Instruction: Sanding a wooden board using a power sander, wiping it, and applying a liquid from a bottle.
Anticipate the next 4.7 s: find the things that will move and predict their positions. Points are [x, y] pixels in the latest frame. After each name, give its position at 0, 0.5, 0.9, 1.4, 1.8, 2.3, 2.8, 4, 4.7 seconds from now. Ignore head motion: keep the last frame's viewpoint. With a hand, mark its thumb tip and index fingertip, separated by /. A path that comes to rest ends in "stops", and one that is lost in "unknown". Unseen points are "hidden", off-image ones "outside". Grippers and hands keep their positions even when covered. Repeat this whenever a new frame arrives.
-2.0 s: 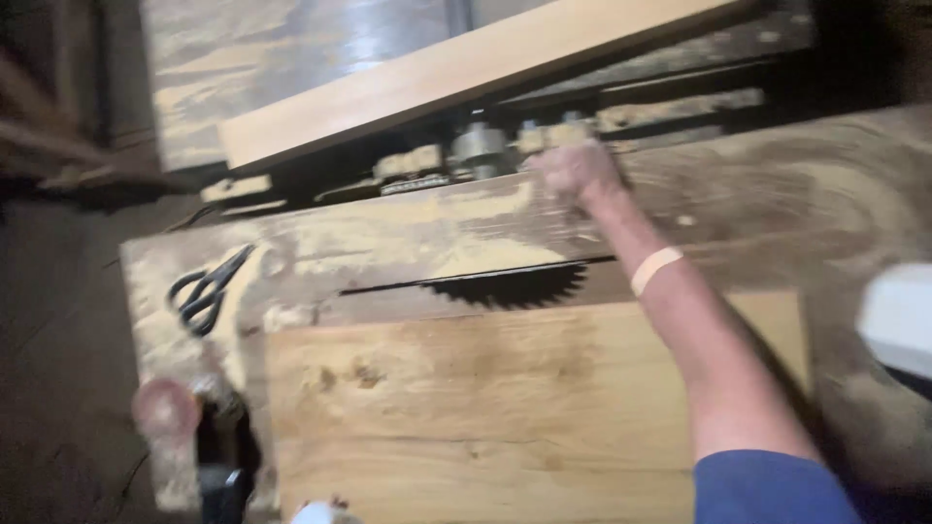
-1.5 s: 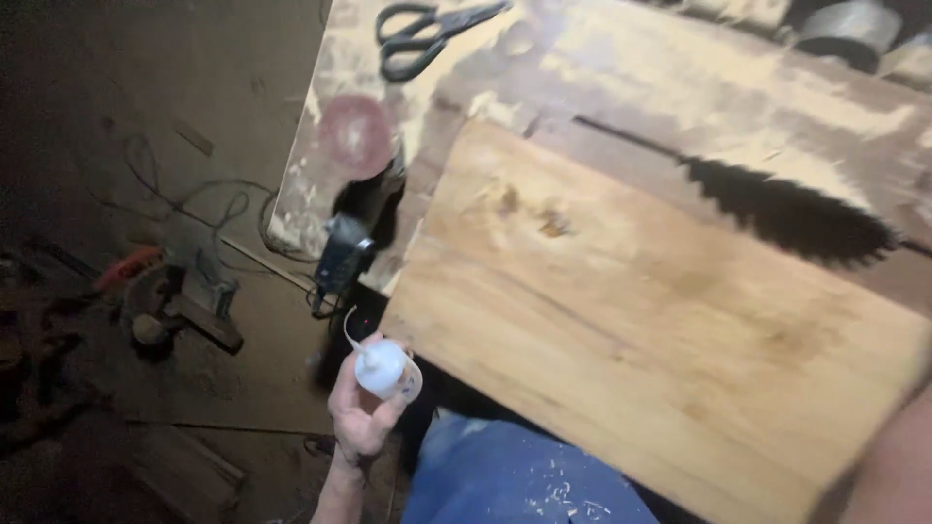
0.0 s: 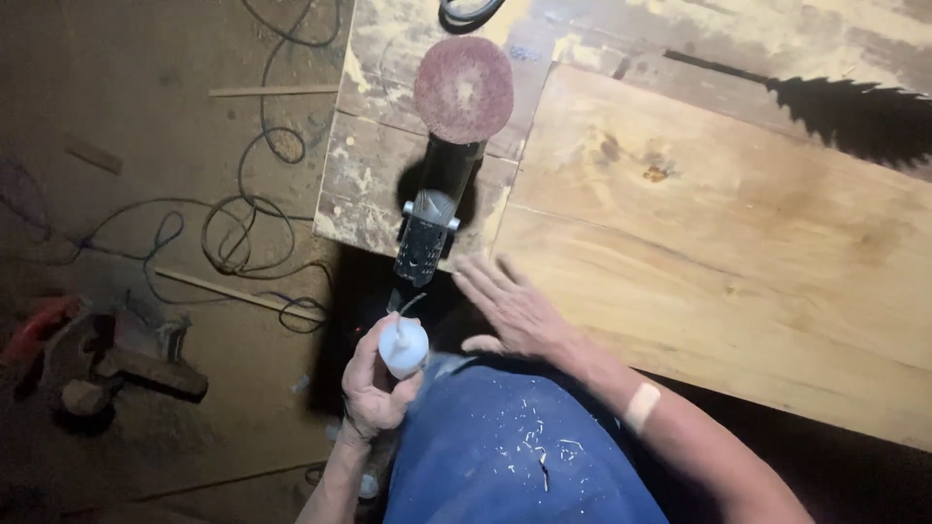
small white squeeze bottle: [403, 348] [433, 334] [439, 324] [445, 327] [478, 276] [627, 3] [628, 20] stops
power sander with orange disc: [443, 175] [443, 175] [443, 175] [443, 175] [443, 175] [443, 175] [438, 175] [724, 416] [622, 339]
left hand: [418, 371]/[392, 320] [451, 348]/[421, 306] [453, 334]/[427, 298] [459, 337]/[434, 299] [491, 302]/[475, 237] [631, 40]/outside [444, 250]/[410, 221] [620, 412]/[616, 343] [610, 443]/[610, 406]
right hand: [465, 337]/[463, 258] [535, 275]/[577, 211] [540, 268]/[580, 208] [540, 268]/[580, 209] [593, 300]/[642, 252] [630, 296]/[680, 248] [737, 225]/[810, 193] [746, 419]/[723, 387] [590, 375]/[624, 349]

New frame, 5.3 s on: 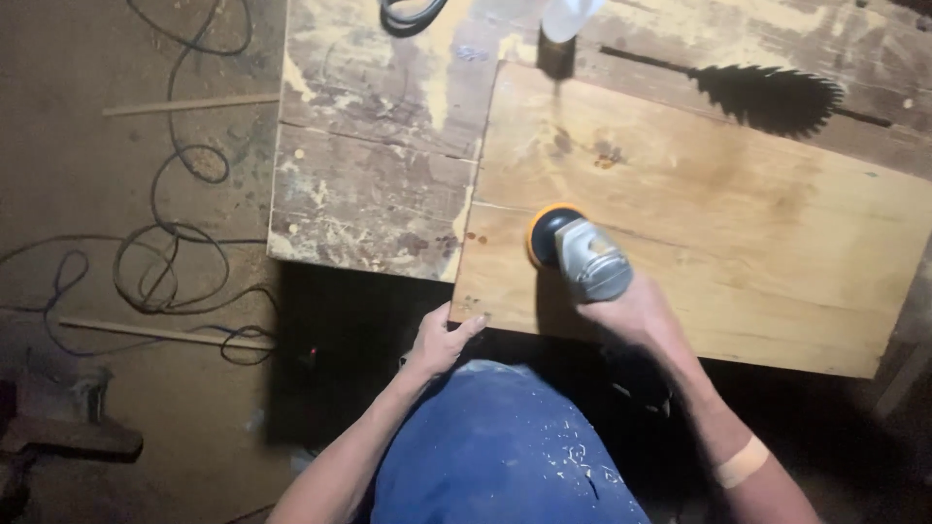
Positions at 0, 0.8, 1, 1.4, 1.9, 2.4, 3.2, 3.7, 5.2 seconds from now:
power sander with orange disc: [603, 288] [539, 264] [611, 224] [681, 196] [568, 224] [684, 186] [438, 255] [463, 253] [565, 200]
left hand: [491, 320]/[478, 321] [485, 324]/[475, 325] [486, 323]/[476, 325] [488, 321]/[478, 323] [488, 323]/[477, 323] [486, 321]/[476, 321] [464, 379]/[433, 314] [399, 440]/[392, 298] outside
right hand: [563, 316]/[589, 287] [499, 305]/[530, 269] [571, 242]/[603, 222] [633, 203]/[667, 194] [526, 245]/[554, 218] [634, 187]/[661, 180] [414, 273]/[412, 222] [477, 282]/[430, 271] [728, 294]/[700, 267]

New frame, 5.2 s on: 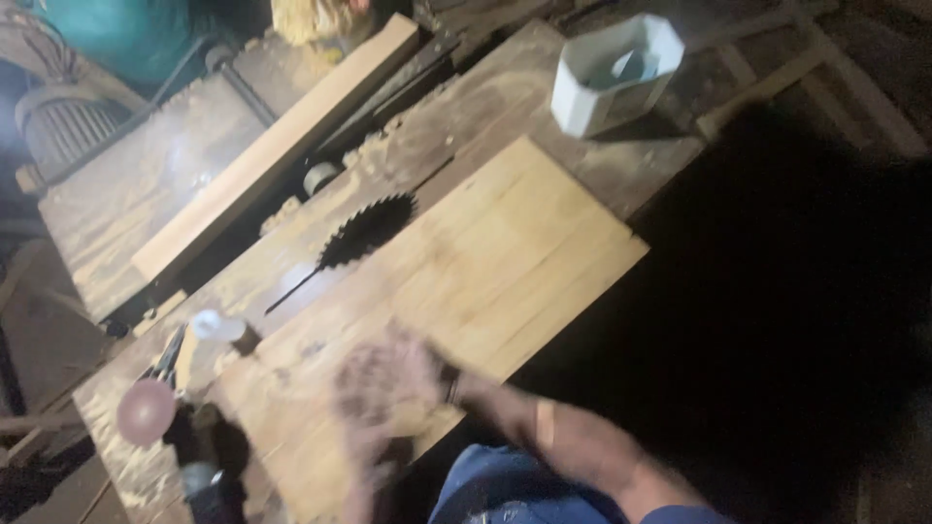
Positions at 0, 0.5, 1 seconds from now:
left hand: [318, 294]/[293, 252] [487, 280]/[487, 247] [319, 308]/[310, 285]
right hand: [397, 359]/[389, 354] [461, 294]/[455, 302] [522, 236]/[477, 252]

